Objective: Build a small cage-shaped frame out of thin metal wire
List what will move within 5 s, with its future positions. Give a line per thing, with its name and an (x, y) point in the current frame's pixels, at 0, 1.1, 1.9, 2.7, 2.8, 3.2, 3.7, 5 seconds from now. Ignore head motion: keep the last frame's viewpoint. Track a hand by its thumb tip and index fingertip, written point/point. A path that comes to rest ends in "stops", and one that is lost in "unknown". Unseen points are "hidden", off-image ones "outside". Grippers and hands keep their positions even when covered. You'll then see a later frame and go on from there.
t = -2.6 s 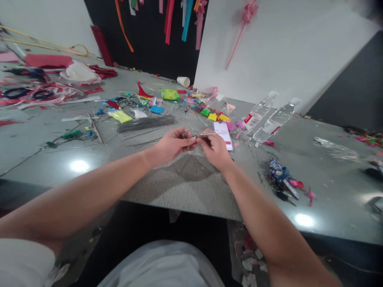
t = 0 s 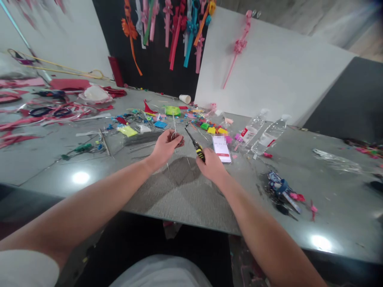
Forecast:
thin metal wire frame: (177, 140) (176, 140) (176, 143) (185, 155) (185, 154) (186, 157) (185, 158) (187, 160)
black and yellow pliers: (197, 148) (194, 150) (196, 148) (197, 163) (197, 163) (197, 163) (197, 163) hidden
left hand: (182, 137)/(176, 136) (182, 136)/(180, 137) (182, 137)/(181, 139) (195, 155)/(191, 158) (195, 156)/(191, 159) (192, 155)/(187, 160) (191, 152)/(190, 157) (191, 153)/(190, 161)
right hand: (199, 156)/(200, 157) (199, 157)/(199, 149) (200, 154)/(204, 151) (206, 149)/(204, 143) (204, 150)/(202, 141) (198, 157)/(196, 161) (198, 158)/(197, 161) (192, 162)/(195, 164)

